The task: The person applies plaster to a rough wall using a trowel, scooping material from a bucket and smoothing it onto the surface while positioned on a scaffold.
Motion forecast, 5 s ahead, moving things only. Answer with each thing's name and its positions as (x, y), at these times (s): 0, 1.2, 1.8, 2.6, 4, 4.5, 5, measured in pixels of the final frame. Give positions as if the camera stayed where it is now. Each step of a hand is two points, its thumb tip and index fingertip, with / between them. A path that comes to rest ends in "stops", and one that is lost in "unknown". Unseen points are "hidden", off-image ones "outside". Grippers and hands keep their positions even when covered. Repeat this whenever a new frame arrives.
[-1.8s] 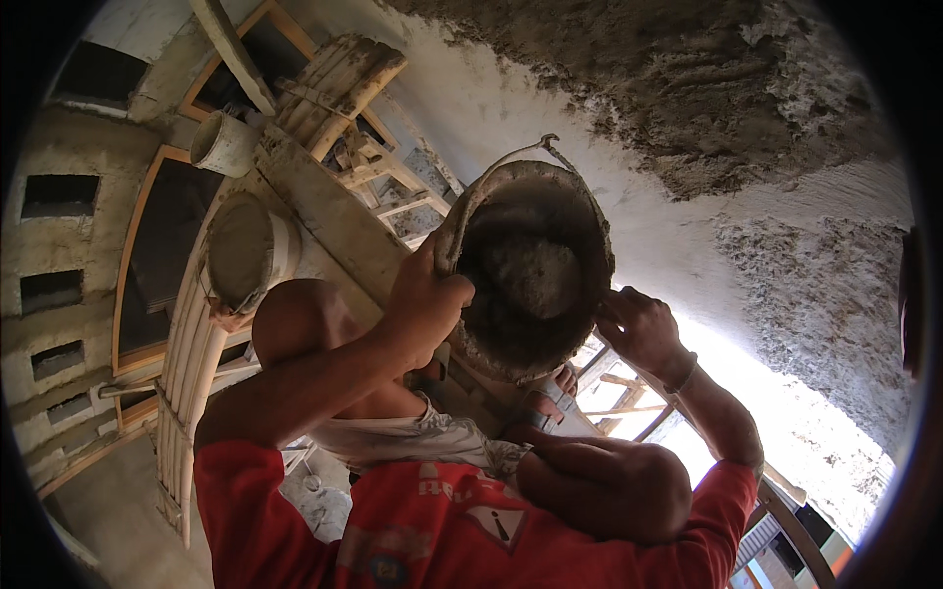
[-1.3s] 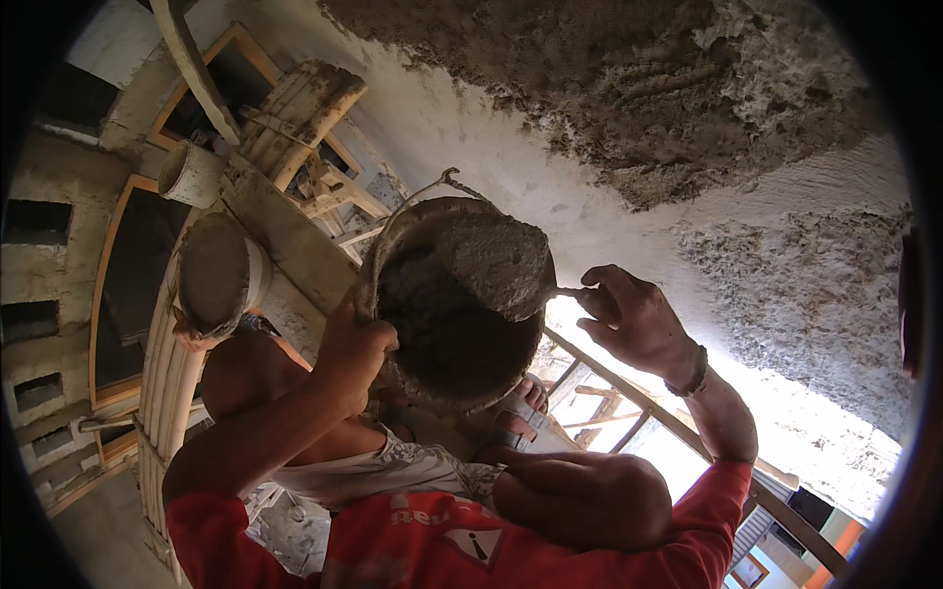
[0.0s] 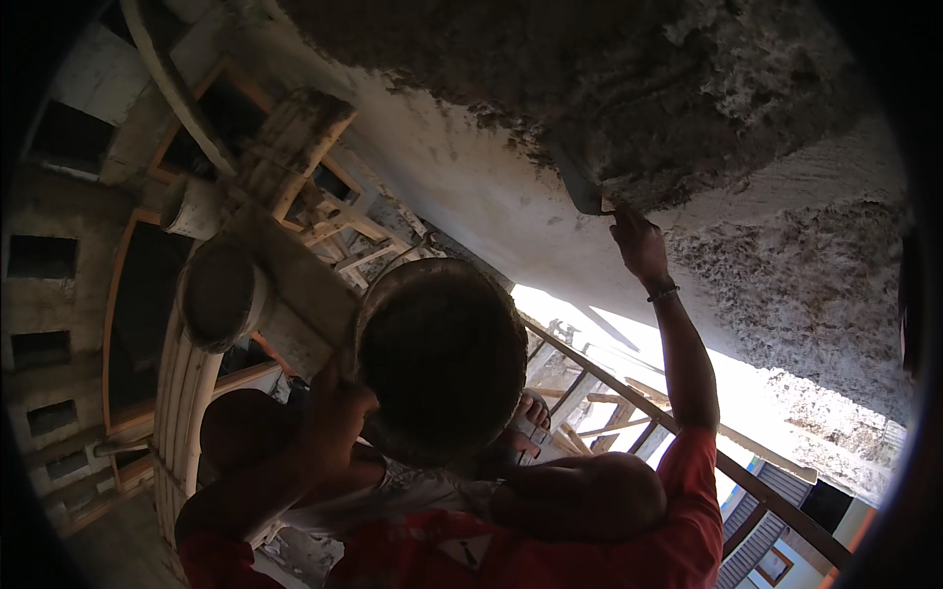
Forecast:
plaster-coated bucket with wire handle: (439, 361) (470, 349) (484, 314) (497, 297) (484, 308) (496, 303) (501, 316)
pointed trowel with wooden handle: (584, 187) (831, 80) (538, 309) (517, 318) hidden (683, 187) (770, 167)
left hand: (373, 399)/(362, 353) (401, 369)/(401, 326) (420, 327)/(424, 267) (439, 312)/(443, 243) (417, 326)/(422, 269) (428, 321)/(427, 256) (428, 330)/(432, 270)
right hand: (615, 230)/(617, 212) (837, 177)/(824, 150) (570, 307)/(562, 281) (543, 351)/(539, 324) unknown

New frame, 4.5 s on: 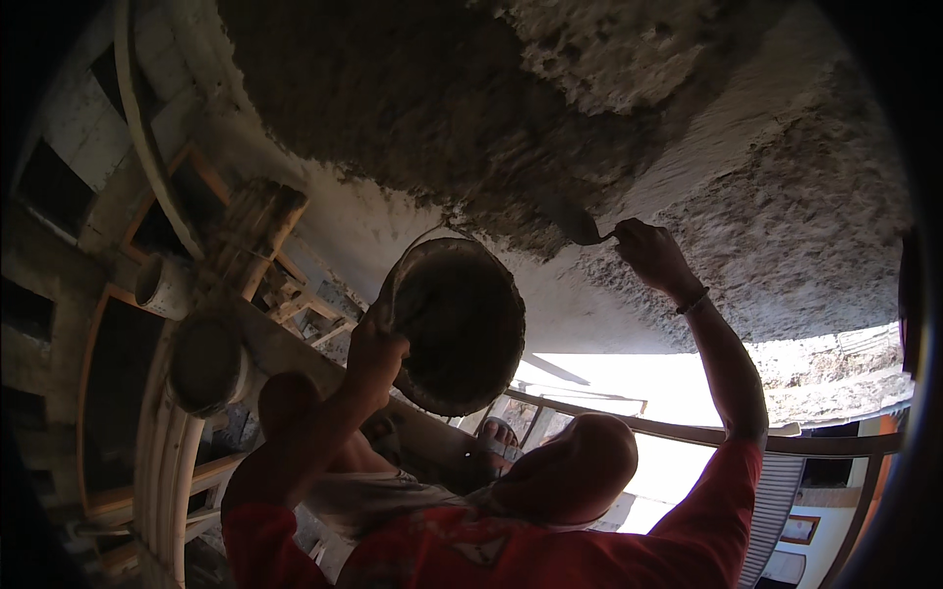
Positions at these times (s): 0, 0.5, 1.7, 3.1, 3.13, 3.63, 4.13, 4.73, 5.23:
plaster-coated bucket with wire handle: (454, 325) (459, 335) (448, 337) (430, 339) (434, 338) (443, 318) (444, 298) (433, 296) (399, 285)
pointed trowel with wooden handle: (575, 221) (633, 186) (556, 196) (517, 237) (513, 268) (471, 319) (485, 321) (451, 289) (422, 216)
left hand: (408, 344)/(400, 301) (408, 351)/(404, 311) (402, 353)/(395, 314) (395, 352)/(386, 314) (397, 350)/(388, 309) (400, 326)/(389, 284) (403, 318)/(399, 272) (388, 318)/(384, 280) (341, 317)/(333, 277)
right hand: (620, 250)/(622, 242) (676, 217)/(675, 204) (585, 216)/(586, 205) (597, 243)/(582, 222) (584, 276)/(571, 257) (523, 319)/(498, 306) (515, 330)/(513, 324) (505, 314)/(504, 304) (525, 261)/(528, 211)

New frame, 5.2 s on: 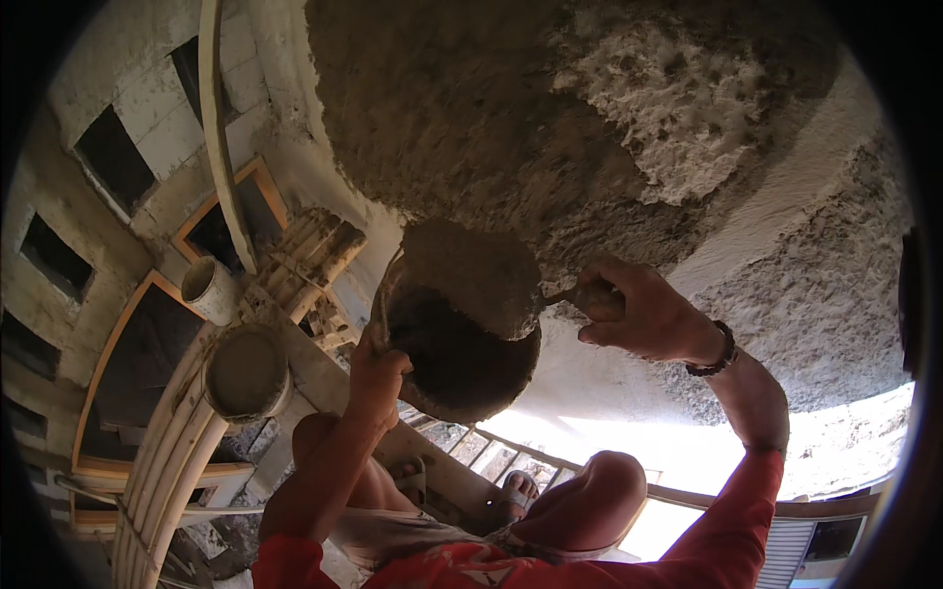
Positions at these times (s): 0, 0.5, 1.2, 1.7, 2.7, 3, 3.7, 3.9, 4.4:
plaster-coated bucket with wire handle: (460, 339) (423, 343) (470, 361) (480, 365) (469, 358) (479, 356) (491, 361) (495, 360) (485, 347)
pointed trowel with wooden handle: (498, 284) (684, 65) (546, 162) (661, 105) (532, 297) (490, 331) (497, 370) (525, 344) (498, 368)
left hand: (403, 360)/(399, 322) (371, 378)/(360, 339) (419, 384)/(416, 343) (426, 387)/(424, 343) (426, 374)/(421, 334) (437, 364)/(434, 321) (444, 368)/(444, 327) (455, 368)/(455, 327) (456, 349)/(450, 305)
right hand: (580, 333)/(586, 291) (722, 115)/(715, 110) (588, 190)/(591, 167) (721, 155)/(720, 120) (604, 329)/(584, 307) (542, 331)/(526, 318) (560, 381)/(551, 372) (580, 352)/(574, 342) (513, 392)/(510, 374)

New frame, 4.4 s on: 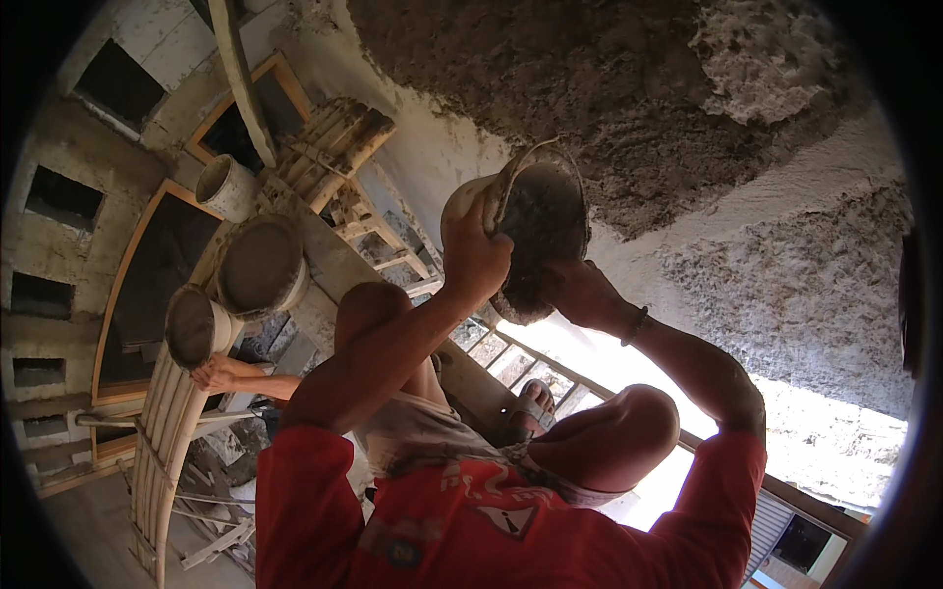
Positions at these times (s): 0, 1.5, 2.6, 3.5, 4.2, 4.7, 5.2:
plaster-coated bucket with wire handle: (523, 236) (550, 244) (548, 260) (544, 257) (539, 236) stops
pointed trowel with wooden handle: (533, 262) (802, 150) (791, 178) (593, 268) (554, 238) (579, 206) (544, 286)
left hand: (490, 234)/(488, 184) (498, 253)/(499, 206) (492, 265)/(493, 225) (497, 257)/(493, 213) (480, 245)/(485, 202) (489, 246)/(494, 200) (496, 239)/(500, 196)
right hand: (548, 291)/(546, 271) (835, 192)/(828, 175) (822, 239)/(829, 221) (651, 288)/(647, 298) (615, 273)/(597, 249) (625, 257)/(628, 246) (582, 304)/(577, 290)

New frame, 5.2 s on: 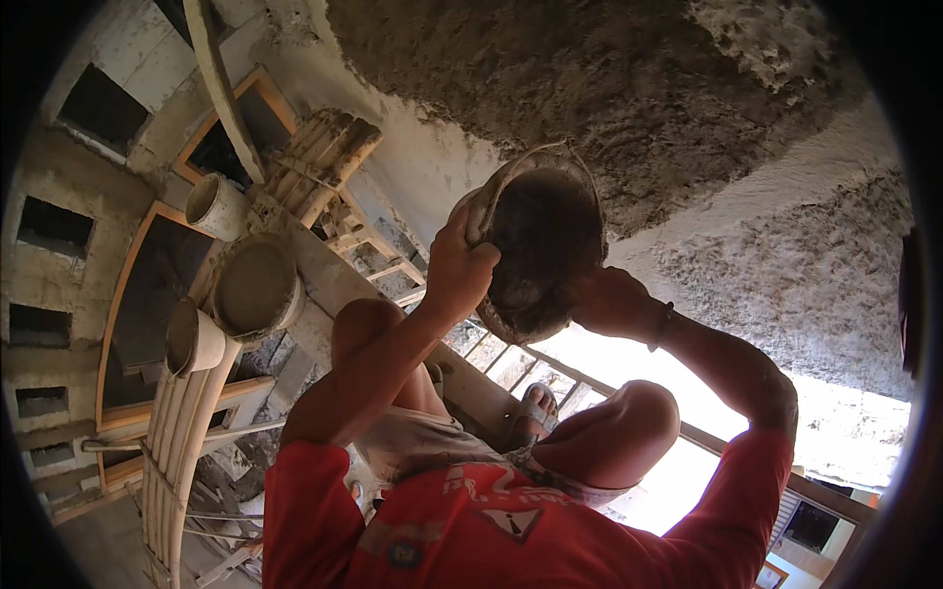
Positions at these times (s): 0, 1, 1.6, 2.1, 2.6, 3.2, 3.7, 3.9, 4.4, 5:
plaster-coated bucket with wire handle: (533, 247) (543, 219) (553, 229) (534, 232) (535, 233) (521, 254) (518, 223) (516, 216) (516, 191) (524, 211)
pointed trowel with wooden handle: (539, 292) (634, 244) hidden (670, 100) (772, 106) (702, 72) (781, 101) (576, 241) (521, 221) (539, 209)
left hand: (488, 251)/(489, 206) (484, 246)/(485, 200) (492, 247)/(489, 205) (474, 241)/(470, 198) (475, 243)/(472, 201) (467, 242)/(462, 216) (460, 242)/(460, 201) (459, 244)/(453, 197) (469, 249)/(461, 198) (452, 233)/(455, 188)
right hand: (579, 308)/(573, 293) (719, 316)/(722, 269) unknown

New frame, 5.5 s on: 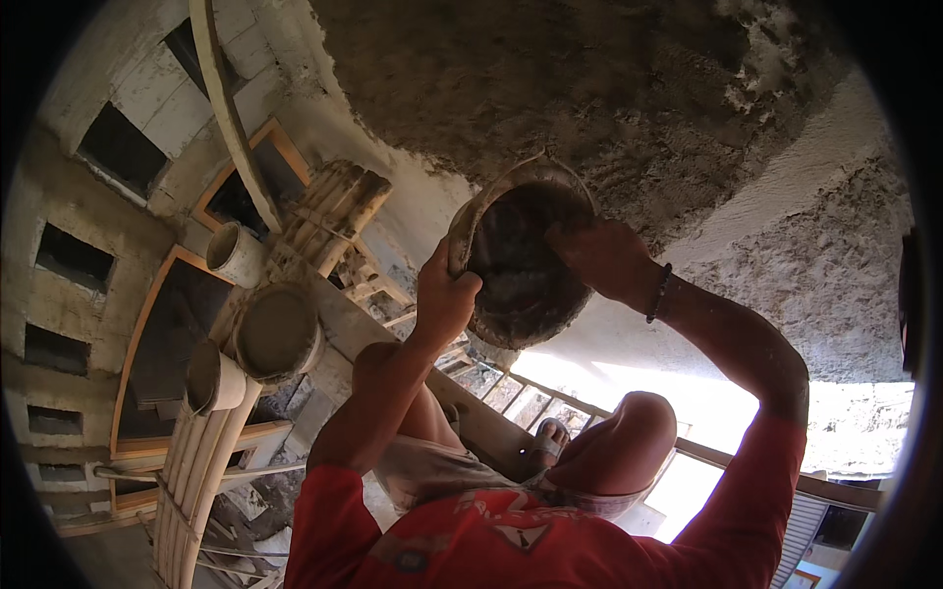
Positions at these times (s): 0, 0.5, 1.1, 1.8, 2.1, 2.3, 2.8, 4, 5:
plaster-coated bucket with wire handle: (523, 255) (518, 260) (522, 280) (531, 250) (550, 242) (561, 241) (591, 236) (567, 265) (598, 250)
pointed trowel with wooden handle: (528, 240) (541, 249) (539, 315) (535, 252) (560, 253) (582, 241) (748, 276) (753, 152) (797, 193)
left hand: (471, 280)/(472, 240) (484, 281)/(477, 238) (496, 289)/(490, 245) (487, 288)/(477, 247) (495, 273)/(494, 233) (503, 273)/(504, 233) (534, 266)/(527, 229) (515, 282)/(510, 245) (539, 261)/(535, 231)
right hand: (571, 255)/(563, 241) (590, 257)/(593, 250) (576, 328)/(568, 316) (583, 308)/(582, 278) (607, 301)/(607, 280) (633, 294)/(635, 276) (856, 306)/(834, 258) (789, 217)/(791, 197) (848, 232)/(859, 185)

